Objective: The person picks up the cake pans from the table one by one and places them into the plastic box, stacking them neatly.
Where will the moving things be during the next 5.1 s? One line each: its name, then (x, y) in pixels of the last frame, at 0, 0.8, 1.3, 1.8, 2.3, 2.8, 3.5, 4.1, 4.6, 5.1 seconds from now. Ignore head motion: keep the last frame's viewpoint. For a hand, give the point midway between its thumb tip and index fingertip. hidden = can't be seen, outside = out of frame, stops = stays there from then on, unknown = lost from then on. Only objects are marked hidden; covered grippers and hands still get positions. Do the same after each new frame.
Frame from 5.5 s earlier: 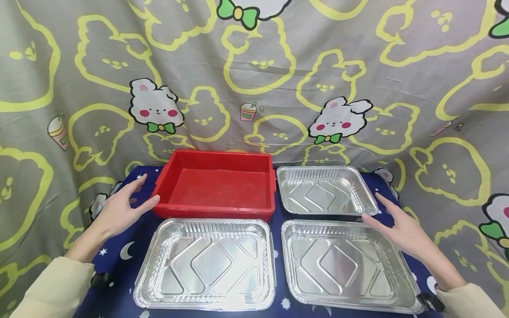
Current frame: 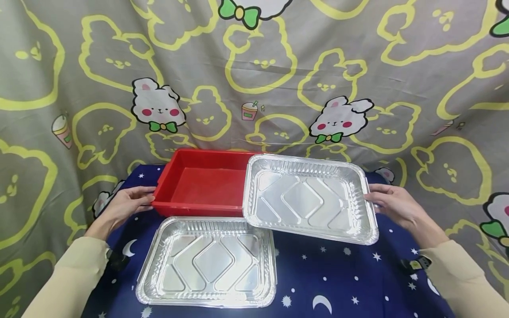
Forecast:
aluminum foil cake pan: (309, 200) (275, 183) (261, 178) (246, 172) (231, 170) (223, 173) (217, 179) (219, 183) (218, 187) (218, 187)
right hand: (366, 194) (329, 177) (315, 171) (298, 163) (281, 160) (271, 162) (263, 167) (262, 170) (266, 169) (278, 169)

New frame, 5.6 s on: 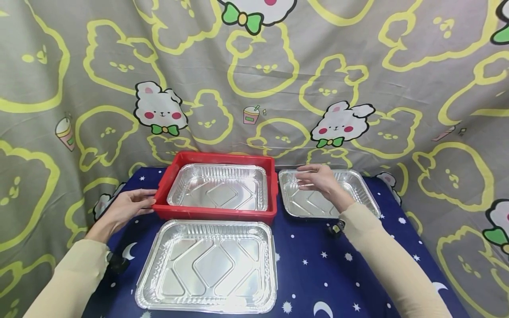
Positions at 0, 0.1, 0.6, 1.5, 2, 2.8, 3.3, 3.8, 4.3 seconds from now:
right hand: (298, 173) (304, 173) (337, 175) (379, 186) (387, 197) (375, 201) stops

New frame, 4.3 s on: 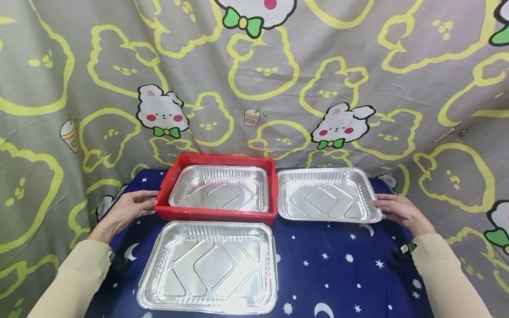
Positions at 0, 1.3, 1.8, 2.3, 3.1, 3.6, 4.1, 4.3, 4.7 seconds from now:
aluminum foil cake pan: (328, 196) hidden hidden hidden (277, 172) (258, 169) (239, 170) (234, 171) (226, 174)

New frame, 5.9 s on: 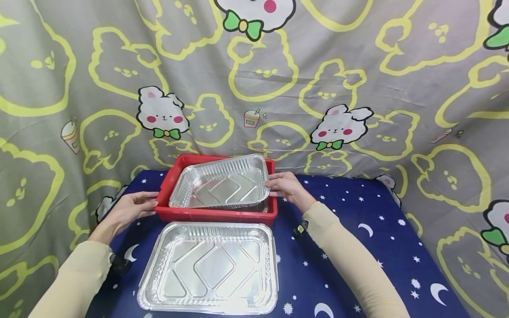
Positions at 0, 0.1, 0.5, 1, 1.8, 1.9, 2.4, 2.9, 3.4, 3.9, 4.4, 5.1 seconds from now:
right hand: (265, 182) (265, 183) (266, 186) (271, 184) (285, 190) (286, 192) (291, 208) (285, 229) (278, 242) (269, 252) (268, 255) (277, 259)

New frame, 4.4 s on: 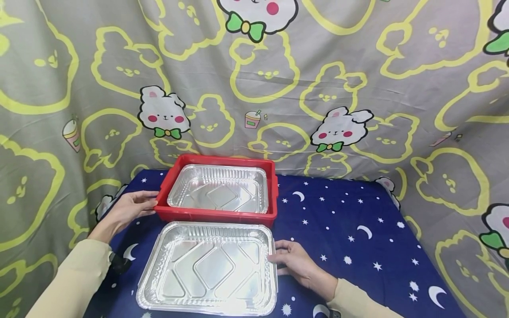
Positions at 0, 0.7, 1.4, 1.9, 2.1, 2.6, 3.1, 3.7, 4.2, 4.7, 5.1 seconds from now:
aluminum foil cake pan: (210, 269) (218, 274) (235, 271) (242, 258) (244, 250) (248, 230) (247, 216) (239, 195) (232, 182) (228, 177) (225, 179)
right hand: (268, 256) (277, 260) (292, 259) (302, 248) (305, 243) (308, 224) (304, 206) (297, 188) (287, 176) (280, 170) (274, 170)

